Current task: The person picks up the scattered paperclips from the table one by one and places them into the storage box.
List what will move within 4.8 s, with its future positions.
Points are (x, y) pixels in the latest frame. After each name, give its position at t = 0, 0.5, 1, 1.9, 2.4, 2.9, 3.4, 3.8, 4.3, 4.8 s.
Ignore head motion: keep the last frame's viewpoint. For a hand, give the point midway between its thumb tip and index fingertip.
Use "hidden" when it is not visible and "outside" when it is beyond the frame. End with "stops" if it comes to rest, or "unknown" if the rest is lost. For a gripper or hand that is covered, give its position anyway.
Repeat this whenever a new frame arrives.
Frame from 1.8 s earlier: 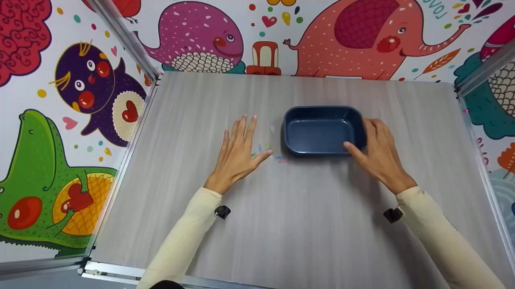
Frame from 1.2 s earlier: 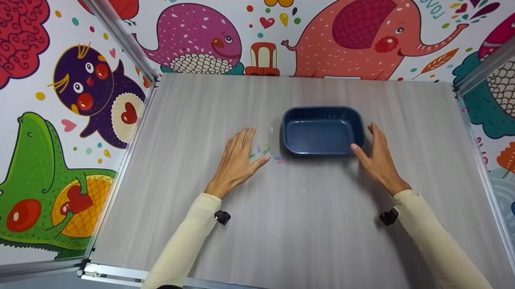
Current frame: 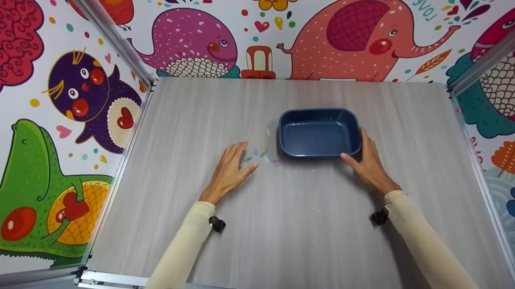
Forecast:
dark brown paperclip: hidden hidden (238, 168) (238, 168) (238, 168) (238, 168) (237, 168) (236, 167) (235, 166) (245, 159)
left hand: (252, 157) (252, 160) (249, 162) (240, 170) (237, 173) (236, 173) (235, 172) (234, 172) (234, 171) (245, 163)

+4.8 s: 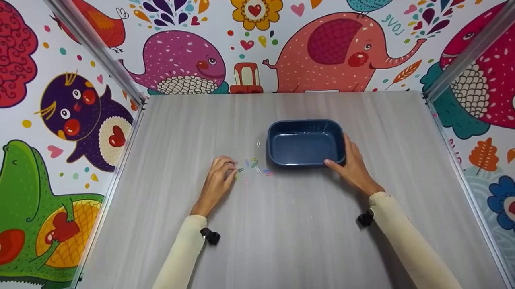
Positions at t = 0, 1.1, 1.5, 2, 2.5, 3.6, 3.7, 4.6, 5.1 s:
dark brown paperclip: (237, 170) (269, 156) (282, 156) (290, 154) (295, 154) hidden hidden (298, 160) (298, 160)
left hand: (236, 174) (269, 160) (281, 160) (289, 158) (294, 158) (297, 160) (296, 160) (276, 155) (261, 162)

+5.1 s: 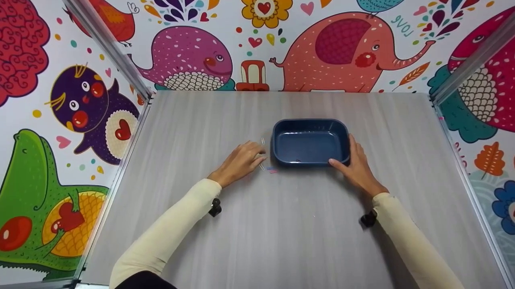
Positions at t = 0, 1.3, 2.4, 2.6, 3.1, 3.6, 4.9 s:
red paperclip: hidden hidden (239, 160) (239, 160) (238, 160) (237, 159) (259, 150)
left hand: (266, 160) (246, 163) (237, 166) (238, 167) (237, 165) (237, 163) (257, 155)

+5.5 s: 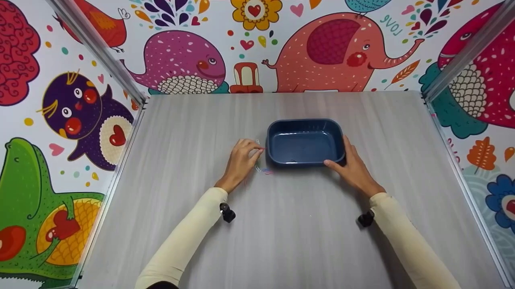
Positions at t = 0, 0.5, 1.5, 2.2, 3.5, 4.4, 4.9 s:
red paperclip: (264, 149) (273, 148) (287, 149) (292, 148) hidden (294, 161) (294, 161)
left hand: (263, 153) (272, 152) (286, 154) (293, 153) (305, 158) (294, 152) (282, 151)

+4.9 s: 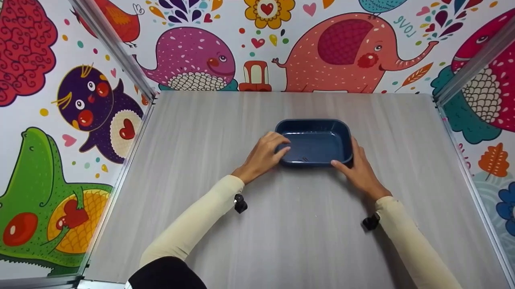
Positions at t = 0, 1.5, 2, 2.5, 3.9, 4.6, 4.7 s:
left hand: (290, 150) (259, 162) (251, 167) (246, 171) stops

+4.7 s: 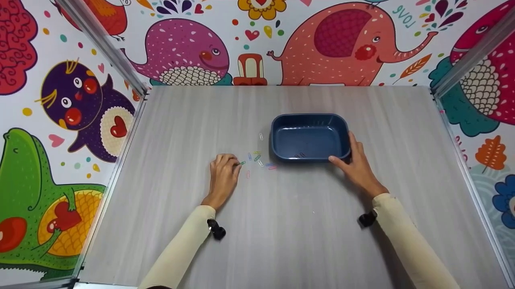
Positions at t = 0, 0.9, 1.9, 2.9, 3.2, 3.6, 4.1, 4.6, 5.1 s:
green paperclip: (241, 163) (245, 160) (259, 153) (282, 139) (288, 137) (293, 141) (299, 142) (302, 141) hidden
left hand: (240, 168) (244, 166) (257, 158) (279, 144) (283, 142) (290, 144) (296, 144) (299, 144) (305, 144)

